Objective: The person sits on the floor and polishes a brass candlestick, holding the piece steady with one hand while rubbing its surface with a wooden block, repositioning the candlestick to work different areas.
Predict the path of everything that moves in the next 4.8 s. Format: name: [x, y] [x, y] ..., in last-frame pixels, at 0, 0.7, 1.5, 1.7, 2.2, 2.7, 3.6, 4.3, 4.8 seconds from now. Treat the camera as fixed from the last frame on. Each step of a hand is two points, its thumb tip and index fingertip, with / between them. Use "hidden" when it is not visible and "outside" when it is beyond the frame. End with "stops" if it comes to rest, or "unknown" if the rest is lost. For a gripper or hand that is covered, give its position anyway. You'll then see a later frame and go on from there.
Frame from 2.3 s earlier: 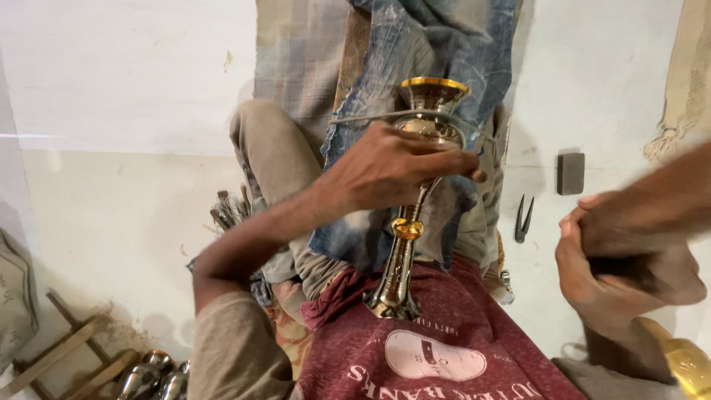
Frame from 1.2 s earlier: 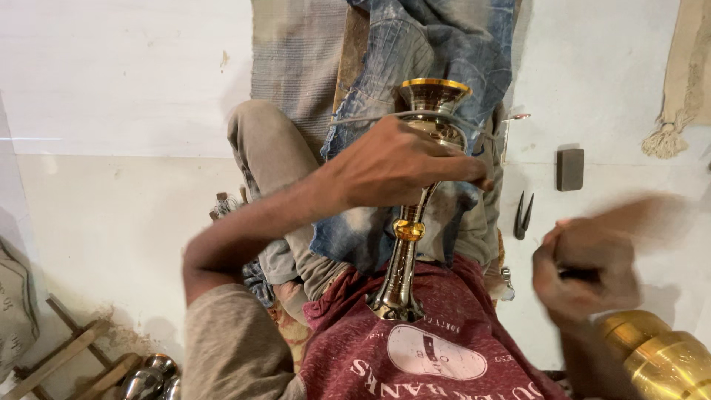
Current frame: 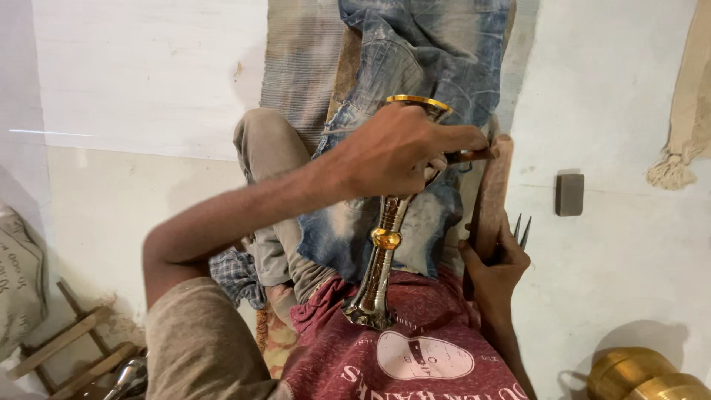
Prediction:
wooden block mallet: [492, 200] [511, 241] [507, 215] [510, 209] [519, 176] [548, 163] [607, 171] [475, 162] [450, 170]
small metal chisel: [467, 157] [465, 188] [453, 175] [445, 170] [432, 167] [448, 161] [425, 183] [406, 182] [429, 191]
engraved brass candlestick: [393, 213] [388, 210] [389, 214] [388, 216] [393, 217] [395, 218] [399, 217] [407, 215] [411, 214]
left hand: [430, 160]/[480, 139] [443, 168]/[480, 183] [425, 172]/[460, 165] [432, 189]/[449, 163] [402, 181]/[446, 145] [418, 179]/[446, 148] [397, 193]/[417, 165] [399, 174]/[401, 169] [398, 194]/[411, 181]
right hand: [464, 242]/[484, 212] [478, 255]/[506, 239] [505, 256]/[521, 232] [518, 243]/[550, 215] [563, 221]/[564, 159] [567, 227]/[557, 160] [609, 233]/[606, 161] [541, 209]/[512, 140] [535, 223]/[491, 142]

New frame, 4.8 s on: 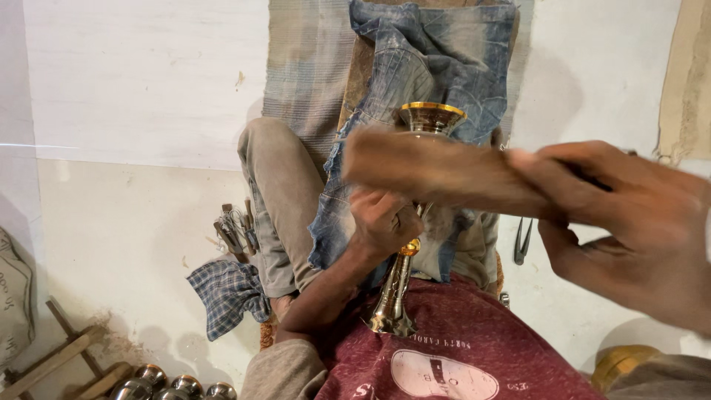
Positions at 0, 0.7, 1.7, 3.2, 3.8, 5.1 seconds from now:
wooden block mallet: [461, 176] [553, 249] [487, 234] [482, 177] [425, 184] [437, 187]
small metal chisel: [436, 197] [470, 209] hidden hidden hidden hidden
engraved brass candlestick: [418, 220] [406, 222] [413, 224] [422, 224] [423, 225] [401, 224]
left hand: [404, 201]/[417, 188] [441, 190]/[464, 196] [430, 188]/[481, 191] [397, 189]/[408, 189] [396, 196]/[397, 198] [405, 194]/[399, 181]
right hand: [545, 226]/[502, 148] [531, 254]/[551, 239] [472, 274]/[498, 238] [587, 219]/[522, 162] [547, 200]/[441, 167] [525, 222]/[485, 183]

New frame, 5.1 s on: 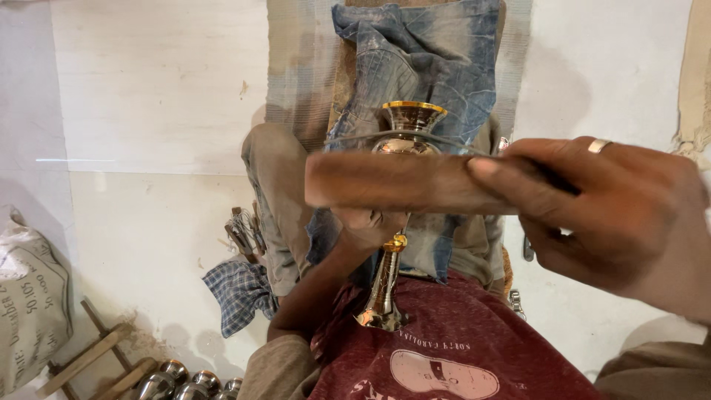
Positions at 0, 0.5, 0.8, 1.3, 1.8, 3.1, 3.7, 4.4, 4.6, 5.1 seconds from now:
wooden block mallet: [428, 183] [467, 181] [523, 184] [536, 232] [504, 245] [495, 222] [504, 212] [498, 234] [514, 222] [505, 190]
small metal chisel: hidden hidden [426, 178] [444, 191] [453, 196] [447, 191] [448, 193] [451, 191] [409, 153] [447, 162]
engraved brass candlestick: [400, 221] [400, 218] [393, 218] [389, 220] [390, 219] [392, 217] [397, 217] [397, 214] [399, 213] [411, 213]
left hand: [404, 191]/[396, 179] [414, 198]/[406, 193] [410, 188]/[420, 166] [410, 193]/[444, 180] [421, 174]/[449, 185] [420, 177]/[457, 181] [414, 187]/[452, 176] [437, 187]/[468, 190] [413, 157]/[423, 124] [432, 176]/[460, 153]
right hand: [520, 215]/[472, 177] [543, 216]/[509, 161] [551, 223]/[546, 177] [521, 255]/[549, 225] [494, 271]/[514, 247] [502, 249]/[502, 251] [491, 253]/[520, 208] [486, 259]/[500, 245] [478, 258]/[507, 226] [484, 234]/[513, 190]

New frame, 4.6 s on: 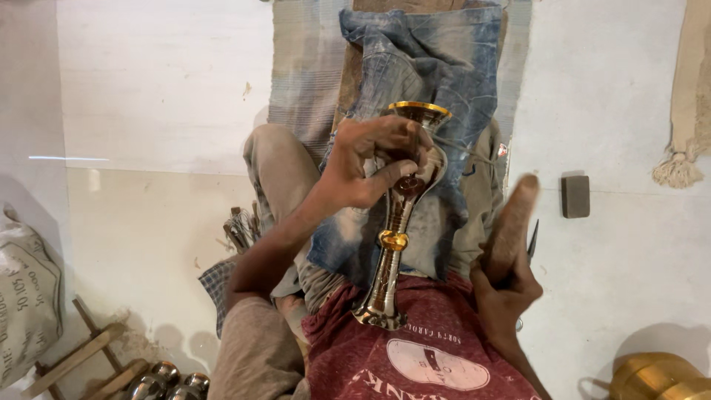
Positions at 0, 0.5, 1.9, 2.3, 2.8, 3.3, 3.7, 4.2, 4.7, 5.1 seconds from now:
wooden block mallet: [511, 228] [503, 196] [497, 147] [460, 163] [424, 154] [430, 136] [388, 142] [455, 161] [537, 168] [495, 197]
small metal chisel: [411, 156] [447, 166] [422, 172] hidden hidden hidden hidden hidden [415, 167] [454, 168]
engraved brass candlestick: [400, 214] [411, 216] [416, 220] [421, 221] [422, 219] [420, 219] [420, 220] [420, 223] [408, 221] [402, 223]
left hand: [414, 159]/[426, 126] [432, 180]/[461, 157] [404, 170]/[421, 157] [396, 181]/[412, 175] [391, 188]/[406, 174] [402, 169]/[401, 160] [395, 178]/[405, 168] [404, 193]/[417, 185] [412, 154]/[423, 139] [416, 177]/[465, 150]
right hand: [476, 263]/[504, 232] [482, 238]/[511, 196] [587, 203]/[534, 131] [573, 194]/[487, 138] [538, 162]/[436, 130] [539, 148]/[448, 109] [510, 152]/[418, 133] [560, 189]/[480, 142] [496, 204]/[507, 180] [479, 243]/[500, 201]

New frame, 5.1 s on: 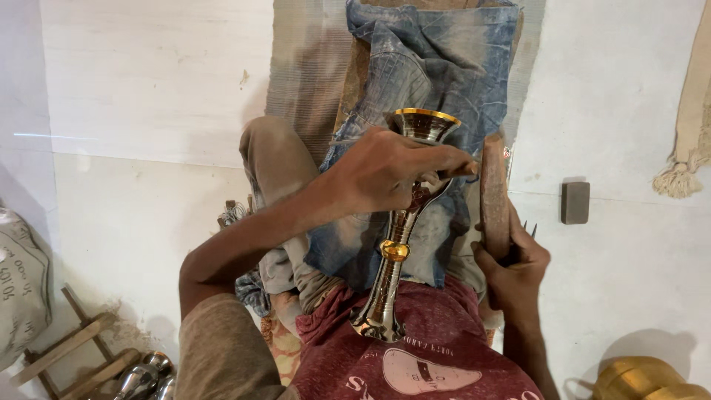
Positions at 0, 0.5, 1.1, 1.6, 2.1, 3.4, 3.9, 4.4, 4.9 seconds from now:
wooden block mallet: [495, 200] [518, 236] [516, 260] [525, 196] [492, 132] [569, 211] [608, 308] [487, 234] [538, 280]
small metal chisel: [457, 171] [466, 190] [466, 208] [442, 182] [416, 160] [450, 192] [464, 216] [479, 192] [472, 213]
left hand: [418, 178]/[470, 155] [448, 182]/[473, 187] [442, 190]/[471, 208] [441, 193]/[467, 168] [397, 173]/[413, 145] [427, 196]/[450, 183] [426, 191]/[464, 204] [448, 173]/[494, 181] [463, 193]/[479, 213]
right hand: [477, 245]/[500, 204] [511, 259]/[532, 242] [511, 268]/[508, 271] [565, 237]/[576, 195] [576, 191]/[522, 117] [564, 245]/[577, 215] [528, 279]/[566, 263] [463, 272]/[490, 237] [492, 287]/[514, 275]

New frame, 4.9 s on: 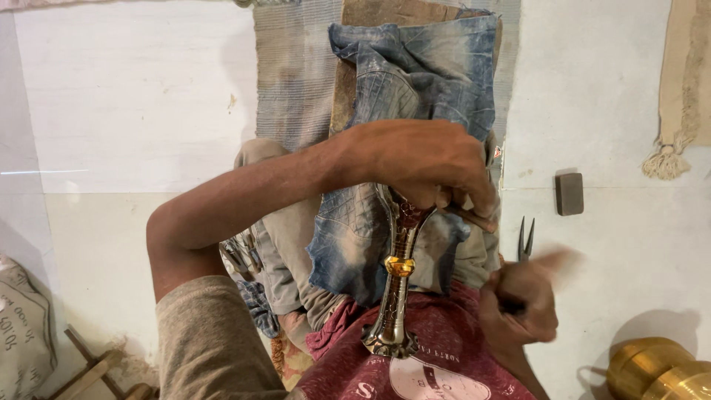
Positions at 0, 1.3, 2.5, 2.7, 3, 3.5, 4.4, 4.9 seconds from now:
wooden block mallet: [541, 274] [497, 109] [559, 219] [539, 227] [580, 210] [550, 132] [469, 139] [574, 159]
small metal chisel: [471, 217] [416, 165] [471, 193] [466, 194] [469, 185] [438, 160] [414, 180] [442, 171]
engraved brass candlestick: [404, 240] [417, 237] stops
left hand: [460, 198]/[478, 216] [405, 175]/[412, 153] [442, 184]/[484, 186] [448, 187]/[481, 186] [437, 193]/[479, 175] [416, 172]/[440, 145] [408, 170]/[415, 156] [433, 195]/[444, 159]
right hand: [497, 285]/[517, 272] [599, 168]/[524, 96] [532, 259]/[560, 219] [547, 253]/[565, 226] [563, 236]/[578, 204] [613, 197]/[570, 110] [587, 162]/[486, 110] [611, 223]/[597, 137]

